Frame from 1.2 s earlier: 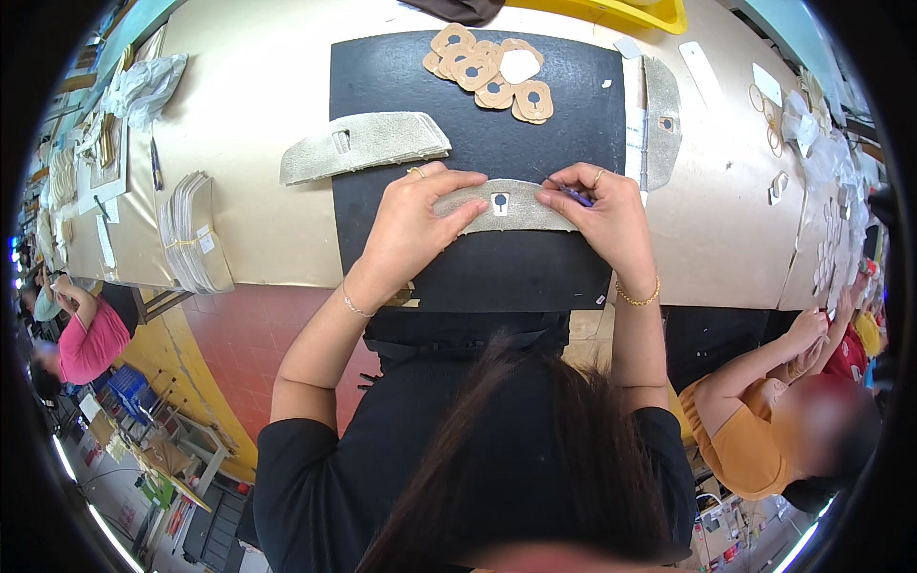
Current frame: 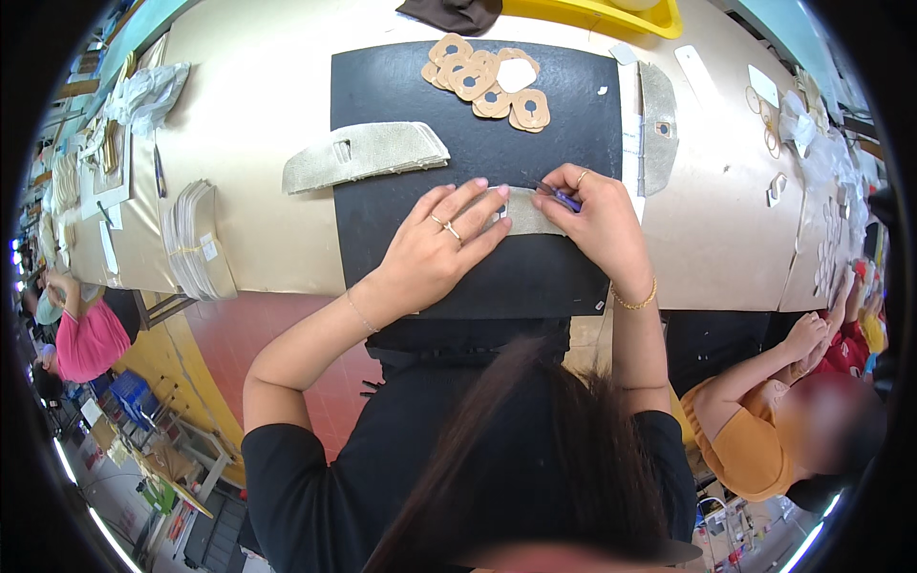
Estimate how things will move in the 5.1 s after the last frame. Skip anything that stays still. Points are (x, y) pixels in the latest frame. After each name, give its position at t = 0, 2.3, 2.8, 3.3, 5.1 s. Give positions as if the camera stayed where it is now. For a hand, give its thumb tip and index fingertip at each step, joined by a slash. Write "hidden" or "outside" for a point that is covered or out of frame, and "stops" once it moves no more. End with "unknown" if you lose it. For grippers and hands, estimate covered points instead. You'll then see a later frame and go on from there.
curved metallic leather panel with cutout: (513, 211) (656, 120) stops
curved metallic leather panel with cutout: (357, 150) (371, 142) (311, 147) (281, 174) (310, 170)
left hand: (480, 241)/(504, 218) (328, 167)/(330, 152) (277, 156)/(279, 144) (233, 179)/(224, 147) (266, 188)/(251, 143)

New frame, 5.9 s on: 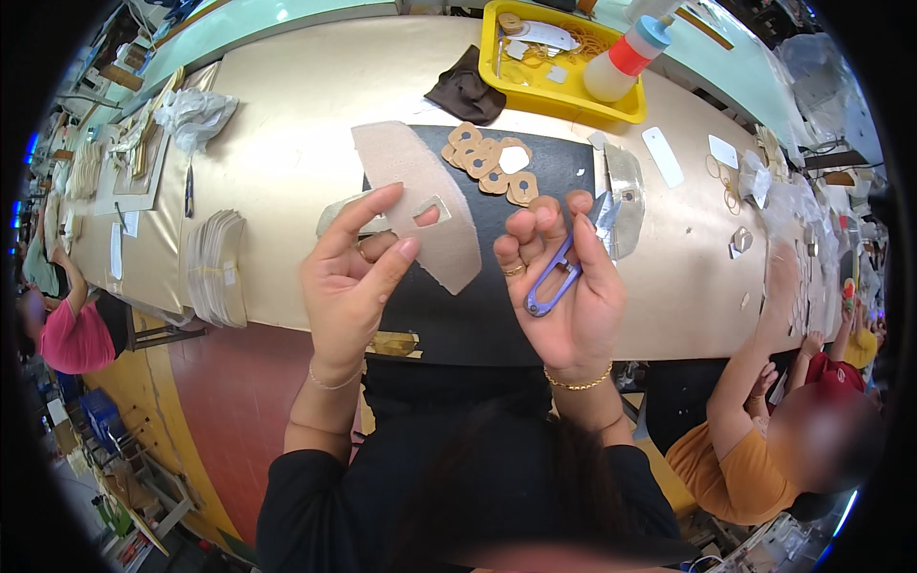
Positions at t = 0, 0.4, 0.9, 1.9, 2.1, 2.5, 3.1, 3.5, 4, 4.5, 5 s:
purple thread snips: (569, 258) (586, 266) (534, 281) (525, 287) (528, 285) (545, 274) (541, 283) (541, 284) (539, 287) stops
curved metallic leather panel with cutout: (420, 205) (444, 217) (473, 239) (491, 252) (495, 250) (498, 255) (500, 270) (500, 270) (505, 274) (509, 276) (513, 280)
left hand: (408, 242)/(391, 185) (433, 265)/(420, 197) (452, 286)/(458, 216) (465, 306)/(480, 241) (469, 303)/(486, 238) (474, 300)/(490, 241) (471, 310)/(489, 253) (476, 304)/(493, 252) (482, 312)/(499, 260) (483, 315)/(504, 263) (487, 319)/(508, 266)
right hand: (587, 225)/(586, 206) (541, 284)/(585, 231) (513, 306)/(527, 255) (517, 306)/(528, 275) (522, 299)/(531, 273) (537, 295)/(545, 256) (545, 298)/(552, 272) (541, 302)/(547, 275) (542, 303)/(545, 280) (546, 304)/(547, 283) (542, 310)/(543, 289)

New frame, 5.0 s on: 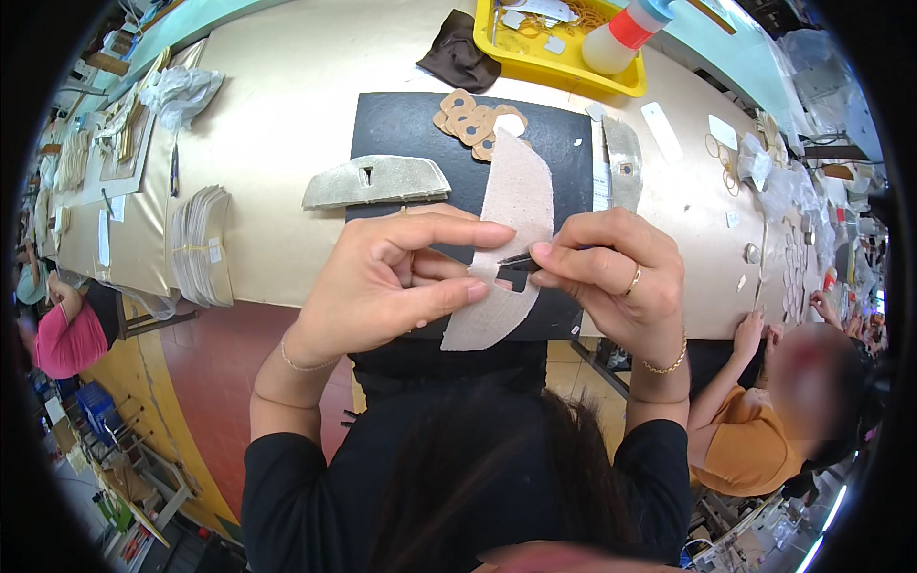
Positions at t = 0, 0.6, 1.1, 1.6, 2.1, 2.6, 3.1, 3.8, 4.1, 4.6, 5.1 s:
purple thread snips: (532, 261) (542, 272) (558, 258) (559, 264) (558, 266) (558, 265) (556, 266) (549, 256) (538, 291) (546, 278) (560, 257)
curved metallic leather panel with cutout: (509, 248) (513, 266) (501, 265) (501, 266) (496, 265) (496, 265) (496, 264) (491, 261) (487, 290) (486, 278) (494, 240)
tan keyhole patch with white back: (509, 126) (509, 126) (509, 126) (509, 126) (509, 123) (501, 136) (506, 144) (515, 191) (498, 235) stops
left hand: (482, 289)/(503, 233) (484, 297)/(512, 238) (493, 317)/(525, 279) (464, 166)/(469, 145) (506, 131)/(500, 109) (505, 133)/(495, 117) (501, 151)/(495, 129) (497, 200)/(505, 188) (478, 266)/(488, 245) (468, 275)/(463, 267) (478, 238)/(478, 214)
right hand: (540, 281)/(541, 257) (550, 292)/(558, 262) (529, 269)/(530, 230) (534, 266)/(539, 251) (531, 270)/(537, 249) (530, 267)/(536, 249) (532, 265)/(536, 249) (522, 267)/(528, 245) (518, 300)/(525, 285) (520, 281)/(528, 270) (525, 249)/(532, 232)

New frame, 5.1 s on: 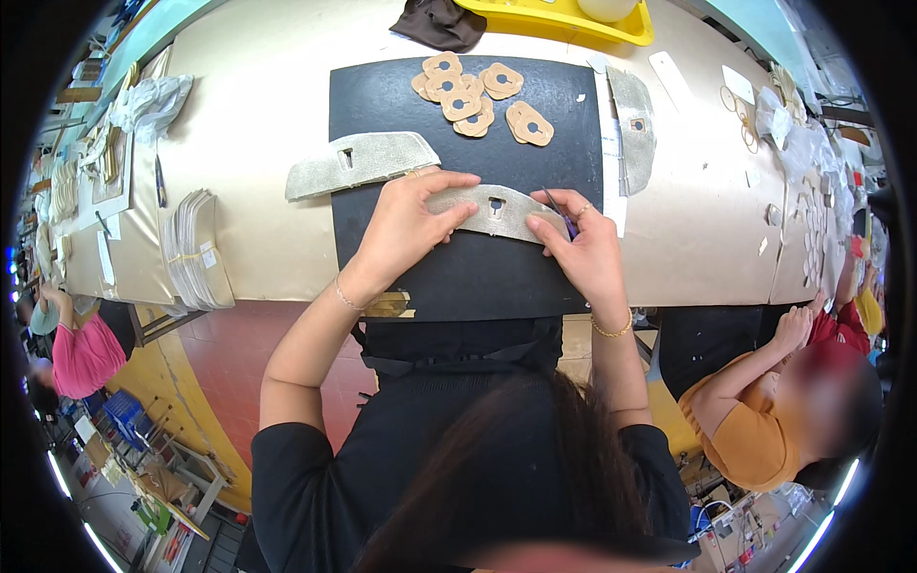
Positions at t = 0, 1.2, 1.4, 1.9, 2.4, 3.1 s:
purple thread snips: (569, 225) (560, 209) (560, 208) (554, 204) (561, 206) hidden
curved metallic leather panel with cutout: (496, 209) (494, 210) (494, 210) (498, 210) (504, 210) (631, 126)
left hand: (477, 211)/(476, 184) (474, 209)/(475, 185) (473, 210)/(473, 186) (475, 222)/(485, 195) (460, 235)/(500, 220) (454, 217)/(482, 189)
right hand: (530, 219)/(537, 198) (528, 218)/(536, 200) (528, 218)/(536, 200) (528, 217)/(539, 198) (538, 206)/(549, 198) (642, 178)/(658, 169)

